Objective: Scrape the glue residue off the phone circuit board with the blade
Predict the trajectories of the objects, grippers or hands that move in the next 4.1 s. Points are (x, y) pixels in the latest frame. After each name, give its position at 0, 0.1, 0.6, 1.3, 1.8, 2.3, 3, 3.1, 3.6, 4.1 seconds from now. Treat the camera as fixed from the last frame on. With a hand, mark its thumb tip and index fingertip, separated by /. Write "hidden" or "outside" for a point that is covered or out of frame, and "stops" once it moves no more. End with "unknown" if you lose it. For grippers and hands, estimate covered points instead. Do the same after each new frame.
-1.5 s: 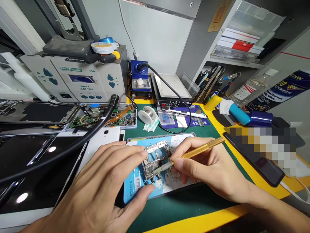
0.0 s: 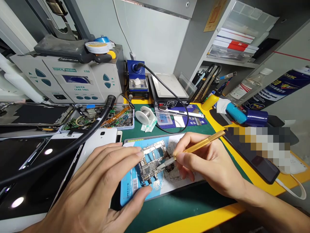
gold-handled craft knife: (192, 150) (192, 149) (194, 147) (200, 148) (205, 195) (200, 194) (200, 179) (199, 172) (193, 155) (189, 158)
left hand: (136, 172)/(143, 157) (135, 173)/(142, 157) (135, 172)/(142, 156) (134, 173)/(139, 158) (133, 172)/(134, 152) (135, 171)/(136, 150) (136, 174)/(136, 151) (135, 172)/(136, 149) (136, 175)/(136, 152) (137, 175)/(140, 151)
right hand: (171, 162)/(179, 160) (172, 162)/(181, 159) (175, 156)/(183, 156) (173, 156)/(186, 160) (172, 182)/(186, 194) (176, 177)/(182, 193) (174, 170)/(179, 182) (172, 162)/(180, 175) (161, 162)/(177, 164) (158, 162)/(171, 166)

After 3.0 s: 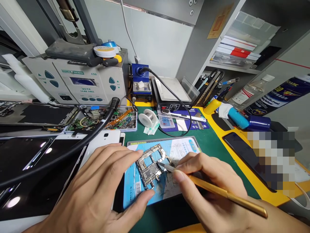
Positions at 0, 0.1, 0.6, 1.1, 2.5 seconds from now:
gold-handled craft knife: (204, 185) (204, 178) (198, 160) (193, 163) (190, 169)
right hand: (178, 175)/(184, 187) (176, 166)/(184, 180) (165, 166)/(181, 169) (162, 166)/(175, 170) (165, 169)/(172, 177)

